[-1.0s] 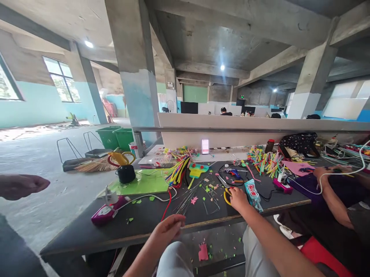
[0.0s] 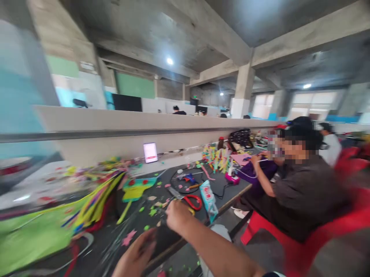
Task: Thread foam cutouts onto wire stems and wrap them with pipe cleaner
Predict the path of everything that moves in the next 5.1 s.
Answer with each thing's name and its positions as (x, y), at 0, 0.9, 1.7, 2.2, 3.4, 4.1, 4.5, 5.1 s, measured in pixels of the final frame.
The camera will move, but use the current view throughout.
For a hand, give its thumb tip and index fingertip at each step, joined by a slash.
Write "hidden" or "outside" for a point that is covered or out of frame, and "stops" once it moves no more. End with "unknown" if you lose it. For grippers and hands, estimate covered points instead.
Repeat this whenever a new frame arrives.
thin bent silver wire: hidden (146, 214) (155, 275) outside (150, 202) (172, 189) (153, 189) (153, 189)
left hand: (159, 239)/(157, 229) (138, 213)/(142, 225) (149, 270)/outside outside (149, 198)/(147, 206) (168, 187)/(167, 192) (148, 188)/(148, 193) (148, 189)/(148, 194)

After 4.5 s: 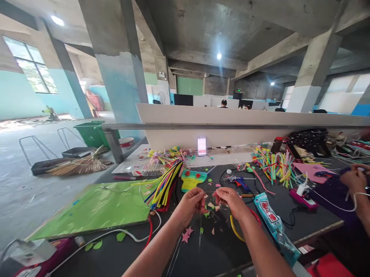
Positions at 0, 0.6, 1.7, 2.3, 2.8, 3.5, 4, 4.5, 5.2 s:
thin bent silver wire: (209, 194) (208, 193) (209, 198) (211, 201) (209, 203) (208, 202) (210, 201) (211, 206) (214, 204)
left hand: (205, 192)/(204, 197) (203, 191)/(202, 196) (204, 196)/(204, 199) (205, 198)/(205, 200) (205, 200)/(205, 202) (204, 198)/(204, 201) (205, 198)/(206, 201) (205, 199)/(206, 202) (207, 200)/(209, 204)

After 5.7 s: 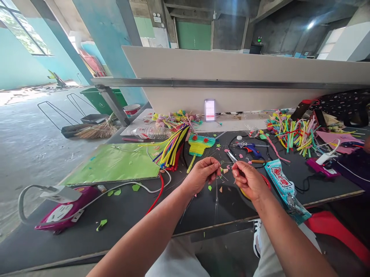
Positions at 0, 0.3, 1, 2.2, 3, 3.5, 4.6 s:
thin bent silver wire: (224, 168) (224, 169) (226, 172) (229, 170) (224, 176) (225, 177) (223, 171)
left hand: (219, 163)/(220, 167) (219, 163)/(219, 167) (225, 173)/(224, 176) (225, 175)/(223, 177) (226, 178)/(222, 181) (227, 179)/(221, 182) (222, 168)/(220, 174)
right hand: (238, 163)/(235, 168) (237, 163)/(234, 168) (236, 169)/(230, 165) (241, 166)/(238, 167) (231, 176)/(225, 180) (234, 176)/(232, 183) (228, 171)/(230, 177)

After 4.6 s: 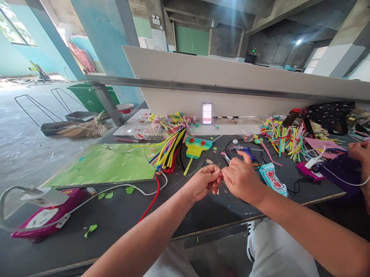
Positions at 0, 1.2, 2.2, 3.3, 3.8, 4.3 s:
left hand: (221, 171)/(219, 176) (222, 173)/(220, 176) (225, 175)/(224, 179) (222, 171)/(219, 175) (221, 169)/(218, 174) (213, 162)/(210, 166)
right hand: (227, 173)/(228, 179) (225, 167)/(221, 165) (236, 165)/(235, 171) (232, 165)/(228, 171) (232, 162)/(227, 166) (231, 172)/(225, 170)

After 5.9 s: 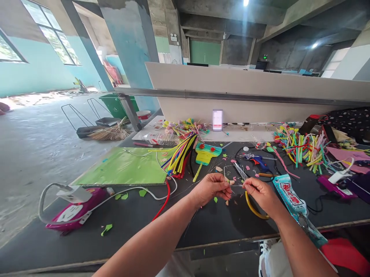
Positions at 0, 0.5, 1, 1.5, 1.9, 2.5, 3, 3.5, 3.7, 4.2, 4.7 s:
thin bent silver wire: (236, 185) (235, 186) (234, 185) (234, 184) (234, 183) (232, 183) (232, 184) (235, 194) (233, 198) (232, 203) (238, 192)
left hand: (230, 184)/(227, 187) (230, 184)/(226, 188) (229, 181)/(225, 185) (228, 178)/(225, 184) (228, 177)/(225, 183) (228, 178)/(225, 183) (227, 177)/(224, 183) (227, 184)/(221, 187) (233, 202)/(226, 203) (235, 206)/(229, 207) (238, 196)/(234, 195)
right hand: (246, 185)/(244, 189) (245, 187)/(242, 189) (244, 187)/(240, 189) (243, 186)/(239, 187) (242, 186)/(238, 184) (242, 186)/(237, 184) (243, 189)/(239, 187) (260, 178)/(253, 175) (250, 179)/(242, 180) (235, 200)/(235, 206) (245, 186)/(241, 191)

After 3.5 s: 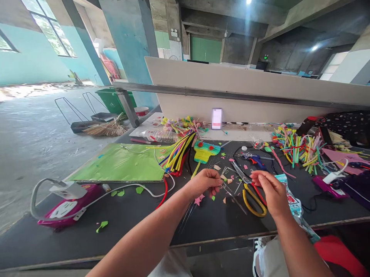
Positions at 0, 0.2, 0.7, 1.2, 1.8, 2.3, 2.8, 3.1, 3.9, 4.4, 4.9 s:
thin bent silver wire: (232, 192) (230, 197) (229, 201) (235, 190) (239, 190) (236, 192) (229, 192) (232, 192) (229, 184) (230, 175) (230, 179)
left hand: (225, 183)/(219, 186) (230, 200)/(223, 201) (232, 204)/(226, 205) (235, 195)/(231, 194) (234, 189)/(231, 192) (229, 183)/(227, 185) (225, 179)/(222, 181) (227, 179)/(224, 182) (223, 171)/(223, 177) (225, 173)/(224, 168) (223, 177)/(226, 167)
right hand: (258, 177)/(251, 174) (247, 178)/(240, 178) (232, 198)/(232, 204) (242, 184)/(238, 190) (251, 179)/(245, 183) (249, 180)/(242, 182) (238, 187)/(231, 189) (242, 182)/(237, 184) (243, 183)/(241, 176) (228, 188)/(228, 192) (235, 184)/(233, 190)

